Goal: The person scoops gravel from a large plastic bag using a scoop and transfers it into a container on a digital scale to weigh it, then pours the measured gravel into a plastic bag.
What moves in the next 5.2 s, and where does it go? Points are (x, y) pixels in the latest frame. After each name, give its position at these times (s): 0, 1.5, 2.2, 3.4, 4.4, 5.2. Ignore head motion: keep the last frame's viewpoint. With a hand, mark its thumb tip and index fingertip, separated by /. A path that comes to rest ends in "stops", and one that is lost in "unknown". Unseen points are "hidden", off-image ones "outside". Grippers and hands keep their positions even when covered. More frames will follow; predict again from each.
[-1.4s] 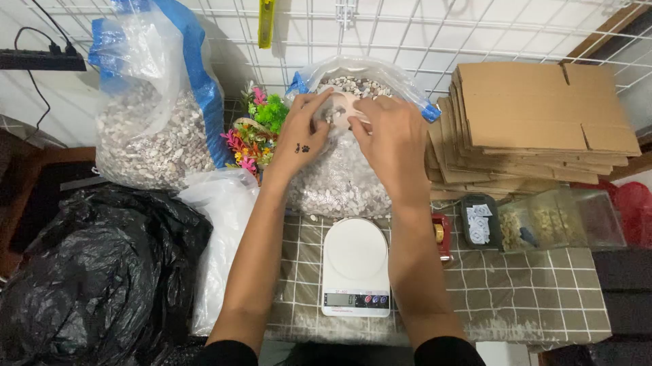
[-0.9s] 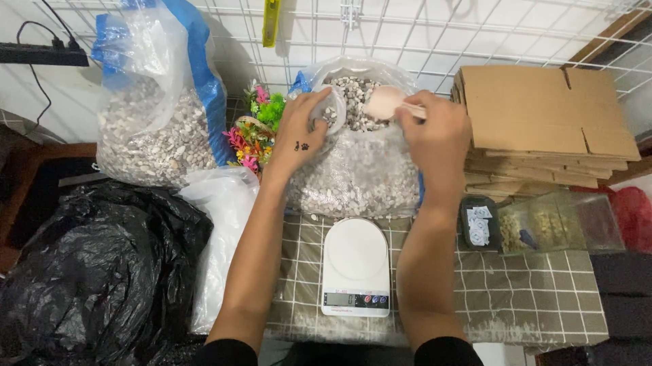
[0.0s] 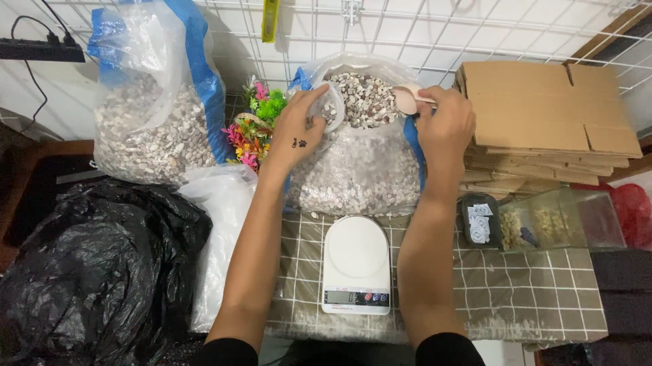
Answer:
pale pink plastic scoop: (411, 99) (387, 106) (345, 102) (343, 104) (382, 104) (379, 103)
small clear plastic bag of gravel: (327, 110) (330, 109) (330, 113) (313, 127) (318, 121) (336, 108)
left hand: (315, 119)/(328, 88) (319, 106)/(313, 84) (320, 107)/(318, 87) (295, 125)/(306, 126) (319, 124)/(328, 106) (328, 125)/(339, 85)
right hand: (420, 98)/(419, 93) (399, 113)/(402, 122) (349, 121)/(358, 118) (352, 109)/(354, 126) (400, 97)/(406, 102) (393, 110)/(396, 110)

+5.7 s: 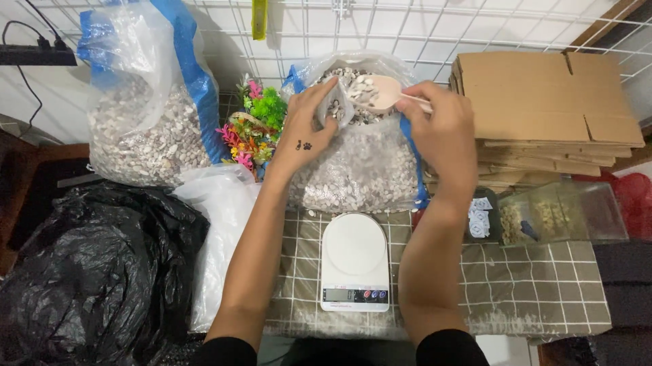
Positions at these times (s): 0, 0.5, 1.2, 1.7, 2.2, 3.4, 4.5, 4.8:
pale pink plastic scoop: (382, 94) (348, 96) (392, 108) (377, 103) (383, 97) (355, 81) (381, 102) (386, 91)
small clear plastic bag of gravel: (335, 106) (335, 106) (318, 105) (325, 103) (323, 103) (329, 104) stops
left hand: (330, 121)/(338, 78) (330, 118)/(334, 71) (312, 115)/(310, 70) (316, 115)/(321, 72) (332, 123)/(329, 119) (340, 124)/(319, 89) (341, 122)/(330, 97) (341, 120)/(331, 79)
right hand: (396, 101)/(402, 99) (357, 104)/(363, 95) (394, 108)/(415, 105) (382, 109)/(387, 109) (399, 100)/(401, 103) (363, 90)/(364, 81) (390, 103)/(396, 111) (398, 98)/(402, 107)

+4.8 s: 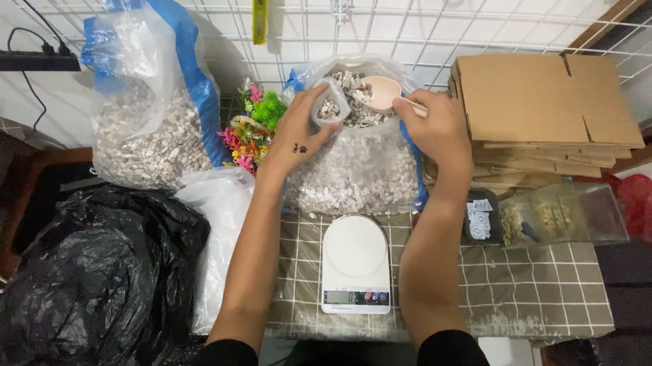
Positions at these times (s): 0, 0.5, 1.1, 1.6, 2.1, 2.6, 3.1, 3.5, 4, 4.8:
pale pink plastic scoop: (385, 95) (345, 105) (347, 88) (392, 105) (376, 108) (379, 93) (348, 98) (349, 91) (371, 103) (371, 113)
small clear plastic bag of gravel: (329, 107) (328, 107) (324, 104) (325, 101) (330, 102) (328, 104) (327, 105) (327, 105) (323, 106) (312, 169)
left hand: (340, 123)/(330, 83) (339, 125)/(328, 74) (337, 120)/(318, 68) (335, 119)/(325, 116) (339, 110)/(337, 89) (312, 126)/(311, 65) (323, 131)/(321, 76) (330, 127)/(313, 78) (322, 118)/(314, 114) (266, 103)/(289, 83)
right hand: (397, 102)/(400, 110) (356, 118)/(363, 113) (356, 105)/(362, 94) (404, 111)/(408, 108) (387, 113)/(390, 117) (392, 102)/(397, 110) (354, 111)/(363, 109) (356, 102)/(363, 95) (367, 119)/(387, 125) (313, 174)/(327, 146)

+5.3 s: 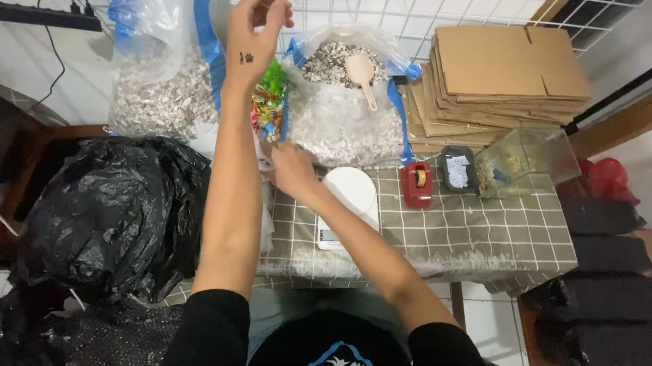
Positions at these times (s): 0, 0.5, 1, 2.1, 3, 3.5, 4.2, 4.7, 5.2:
pale pink plastic scoop: (361, 74) (361, 74) (361, 74) (362, 76) (400, 135) (387, 177) (378, 157) (390, 164) (378, 78)
small clear plastic bag of gravel: (265, 158) (293, 138) (347, 175) (345, 178) (348, 185) stops
left hand: (278, 6)/(290, 10) (280, 60)/(291, 61) (322, 161)/(331, 151) (321, 147)/(325, 146) (346, 165)/(334, 173) (345, 149)/(353, 149) (349, 183)/(346, 157) (345, 174)/(350, 166) (332, 176)/(344, 164)
right hand: (260, 170)/(278, 164) (295, 142)/(298, 127) (344, 180)/(355, 167) (365, 109)/(368, 89) (444, 126)/(442, 122) (425, 170)/(422, 162) (412, 148)/(405, 145) (435, 157)/(434, 146) (401, 76)/(395, 67)

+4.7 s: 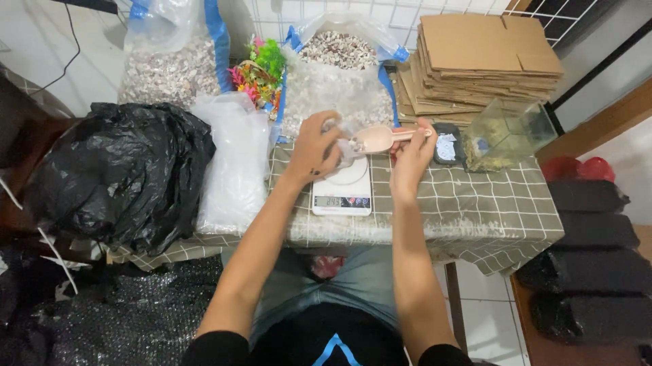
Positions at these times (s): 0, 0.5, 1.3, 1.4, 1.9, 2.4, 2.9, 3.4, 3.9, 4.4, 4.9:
pale pink plastic scoop: (381, 138) (367, 53) (365, 130) (363, 130) (371, 128) (370, 129) (370, 53) (387, 111) (373, 124) (375, 127) (369, 129)
left hand: (338, 145)/(343, 137) (326, 139)/(336, 129) (329, 136)/(339, 130) (331, 139)/(340, 133) (332, 140)/(345, 119) (336, 141)/(346, 138) (321, 136)/(334, 126) (319, 131)/(334, 122) (348, 162)/(349, 129) (360, 158)/(363, 128) (354, 158)/(350, 137)
right hand: (422, 129)/(421, 121) (388, 51)/(383, 43) (396, 101)/(393, 92) (395, 100)/(391, 94) (401, 101)/(395, 95) (405, 106)/(400, 101) (390, 51)/(382, 46) (435, 95)/(435, 83) (406, 96)/(398, 88) (402, 98)/(392, 94) (402, 101)/(393, 97)

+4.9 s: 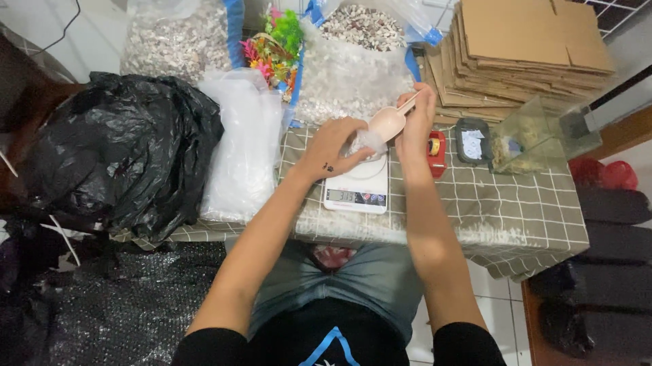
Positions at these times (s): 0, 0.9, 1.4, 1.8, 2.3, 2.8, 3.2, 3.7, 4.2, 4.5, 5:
pale pink plastic scoop: (390, 121) (400, 29) (419, 100) (399, 118) (384, 125) (387, 121) (412, 81) (403, 83) (393, 121) (387, 122) (383, 122)
left hand: (372, 152)/(368, 128) (353, 121)/(361, 109) (342, 112)/(352, 104) (345, 129)/(362, 106) (374, 161)/(369, 111) (363, 154)/(365, 134) (351, 125)/(356, 127) (340, 115)/(351, 112) (344, 139)/(358, 126) (358, 157)/(366, 122) (363, 141)/(367, 112)
right hand: (428, 91)/(419, 85) (416, 36)/(407, 24) (478, 92)/(470, 80) (450, 82)/(437, 73) (424, 85)/(408, 85) (422, 94)/(415, 92) (468, 76)/(462, 72) (450, 79)/(445, 66) (442, 86)/(428, 79) (436, 87)/(418, 87) (414, 89)/(402, 92)

